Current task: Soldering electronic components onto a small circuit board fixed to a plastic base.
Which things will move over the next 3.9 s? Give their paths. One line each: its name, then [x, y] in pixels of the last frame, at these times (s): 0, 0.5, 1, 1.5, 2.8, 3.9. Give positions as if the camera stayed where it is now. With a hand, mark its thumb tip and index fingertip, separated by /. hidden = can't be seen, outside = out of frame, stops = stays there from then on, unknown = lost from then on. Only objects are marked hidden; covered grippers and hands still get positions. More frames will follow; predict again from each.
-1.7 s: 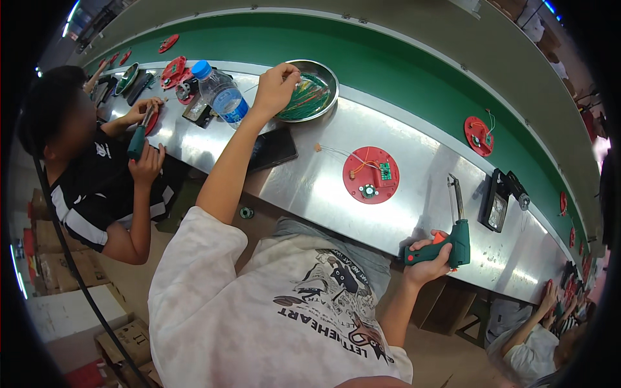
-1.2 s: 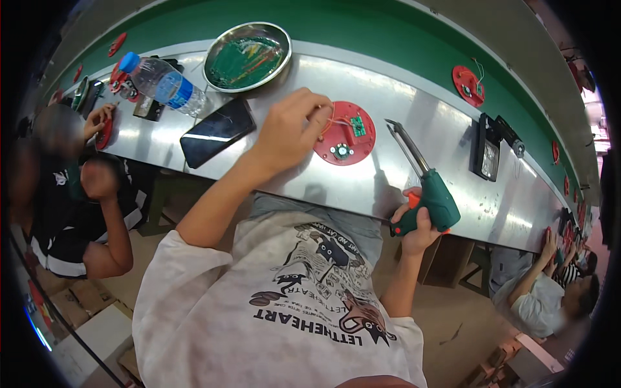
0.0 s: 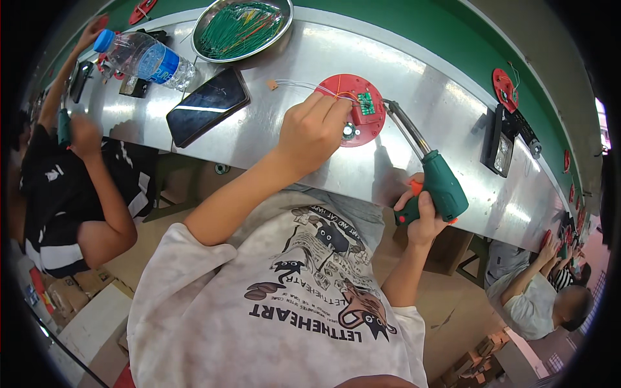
green soldering gun: [441, 184] [441, 187] [434, 187] [417, 185] [460, 181] [469, 190]
red round base with circuit board: [350, 110] [350, 110] [350, 110] [350, 110] [350, 110] [337, 113]
thin green wire: [355, 102] [355, 101] [335, 97] [342, 101] [347, 102] hidden
left hand: [342, 113]/[345, 106] [343, 112]/[347, 106] [324, 101]/[325, 94] [334, 112]/[337, 105] [332, 115]/[336, 111] [347, 121]/[345, 91]
right hand: [420, 192]/[423, 166] [423, 196]/[428, 169] [410, 193]/[417, 167] [393, 194]/[400, 169] [449, 183]/[436, 170] [456, 189]/[442, 173]

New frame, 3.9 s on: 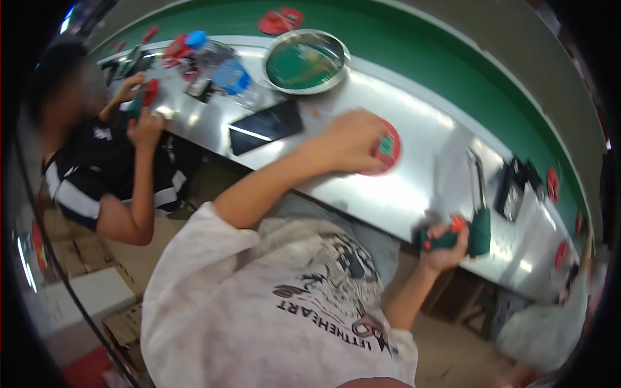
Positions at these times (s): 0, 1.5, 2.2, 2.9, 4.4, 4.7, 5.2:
green soldering gun: [478, 231] [482, 232] [481, 230] [481, 231] [470, 224] [447, 219] [443, 219]
red round base with circuit board: [375, 145] [515, 149] stops
red round base with circuit board: [281, 20] [384, 25] [383, 152] stops
thin green wire: hidden hidden hidden hidden [360, 101] [389, 148] [390, 149]
left hand: [379, 160]/[381, 135] [372, 21]/[368, 27] [321, 60]/[315, 57] [299, 59]/[298, 59] [353, 99]/[354, 96] [382, 155]/[383, 151] [382, 157]/[383, 152]
right hand: [467, 230]/[456, 215] [475, 231]/[463, 217] [475, 229]/[460, 215] [474, 230]/[462, 217] [455, 227]/[454, 210] [429, 226]/[435, 207] [424, 227]/[429, 208]

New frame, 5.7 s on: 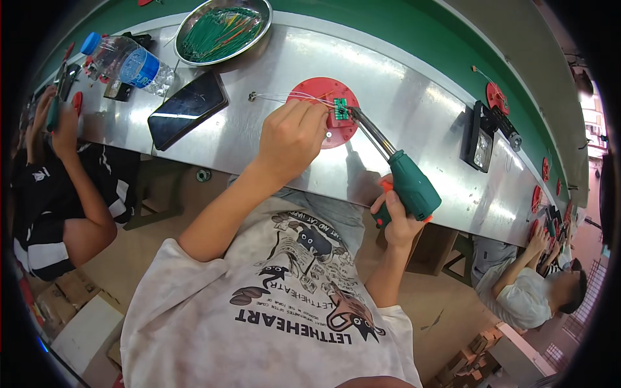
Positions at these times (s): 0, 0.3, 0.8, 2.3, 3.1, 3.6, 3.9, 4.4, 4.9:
green soldering gun: [411, 184] [408, 183] [408, 183] [456, 192] [451, 194] [449, 185] [455, 191] [451, 190] [450, 188]
red round base with circuit board: [323, 112] [323, 112] [323, 112] [326, 118] [415, 16] stops
red round base with circuit board: hidden hidden hidden outside outside outside [333, 82] [330, 99] [330, 99]
left hand: [323, 117]/[325, 110] [321, 119]/[328, 107] [323, 120]/[329, 109] [349, 122]/[353, 82] outside outside [345, 61]/[341, 59] [228, 20]/[223, 18] [221, 30]/[219, 28]
right hand: [389, 192]/[396, 167] [386, 192]/[392, 168] [386, 193]/[390, 172] [448, 193]/[432, 179] [440, 193]/[430, 182] [438, 183]/[428, 173] [445, 190]/[429, 177] [440, 190]/[429, 177] [439, 189]/[428, 175]

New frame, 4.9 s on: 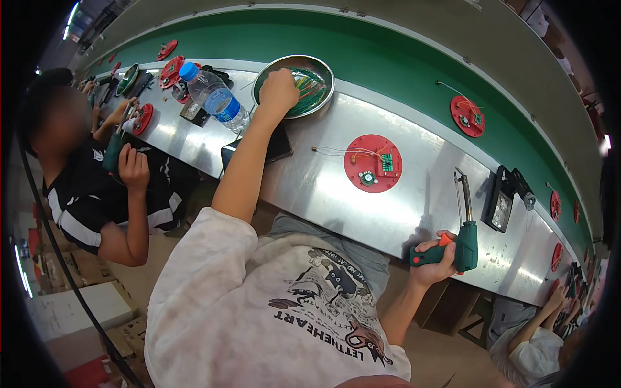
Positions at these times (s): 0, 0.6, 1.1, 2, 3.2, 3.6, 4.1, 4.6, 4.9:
green soldering gun: [466, 244] [463, 243] [439, 235] [446, 229] [438, 227] [447, 227] [454, 229] [458, 230] [468, 236]
thin green wire: hidden [303, 62] [379, 164] [381, 161] [383, 163] [383, 163] [383, 161] [381, 160] hidden
left hand: [289, 86]/[287, 83] [300, 63]/[300, 62] [372, 167]/[373, 160] [374, 169]/[374, 165] [373, 171]/[378, 165] [371, 173]/[377, 166] [371, 172]/[377, 166] [372, 166]/[373, 160] [381, 173]/[376, 148]
right hand: [456, 244]/[448, 233] [452, 244]/[447, 232] [420, 239]/[430, 218] [427, 234]/[431, 216] [419, 233]/[423, 217] [429, 232]/[430, 217] [440, 234]/[437, 222] [444, 233]/[439, 223] [456, 237]/[446, 227]

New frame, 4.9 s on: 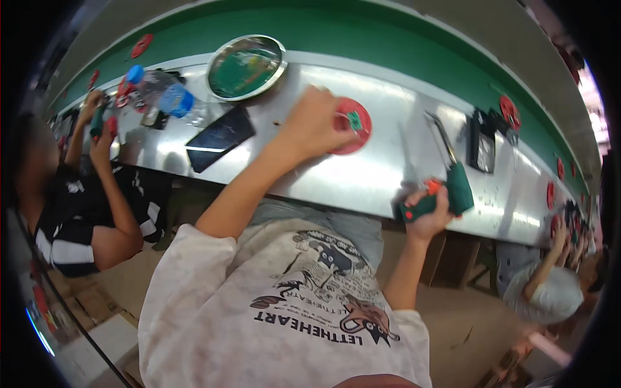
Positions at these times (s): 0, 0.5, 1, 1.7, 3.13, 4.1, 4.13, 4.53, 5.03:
green soldering gun: [458, 187] [468, 196] [472, 199] [473, 194] [478, 201] [469, 193] stops
thin green wire: hidden hidden hidden hidden hidden [272, 36] [271, 34] [268, 46] [251, 45]
left hand: [352, 136]/[343, 112] [334, 48]/[339, 37] [340, 67]/[339, 66] [335, 65]/[335, 62] [251, 41]/[256, 31] [254, 38]/[258, 29] [254, 38]/[257, 29] [253, 43]/[256, 37] [244, 47]/[251, 40]
right hand: [446, 190]/[433, 181] [461, 194]/[444, 186] [469, 194]/[453, 185] [471, 195]/[454, 187] [470, 206]/[457, 193] [460, 193]/[447, 186] [460, 193]/[447, 186] [465, 192]/[452, 183] [463, 189]/[448, 183]

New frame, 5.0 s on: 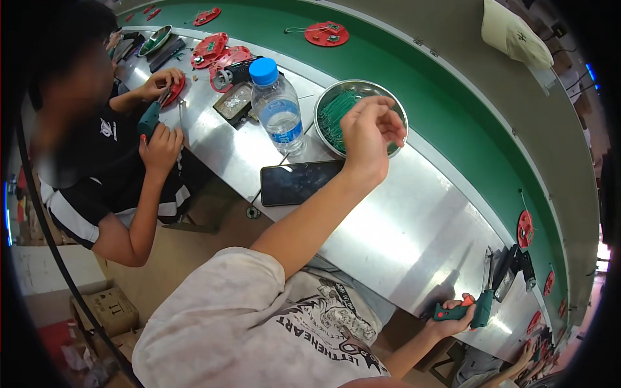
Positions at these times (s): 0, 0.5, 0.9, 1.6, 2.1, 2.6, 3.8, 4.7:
red round base with circuit board: [326, 34] [326, 34] [326, 34] [326, 34] [326, 34] [326, 34] [421, 233] [408, 223]
thin green wire: [390, 110] [393, 110] [402, 116] [402, 110] [389, 106] hidden hidden hidden
left hand: [382, 106]/[392, 103] [376, 106]/[387, 100] [390, 112]/[402, 108] [392, 106]/[399, 101] [380, 101]/[388, 100] [388, 94]/[391, 100] [424, 224]/[416, 217] [362, 100]/[363, 96]

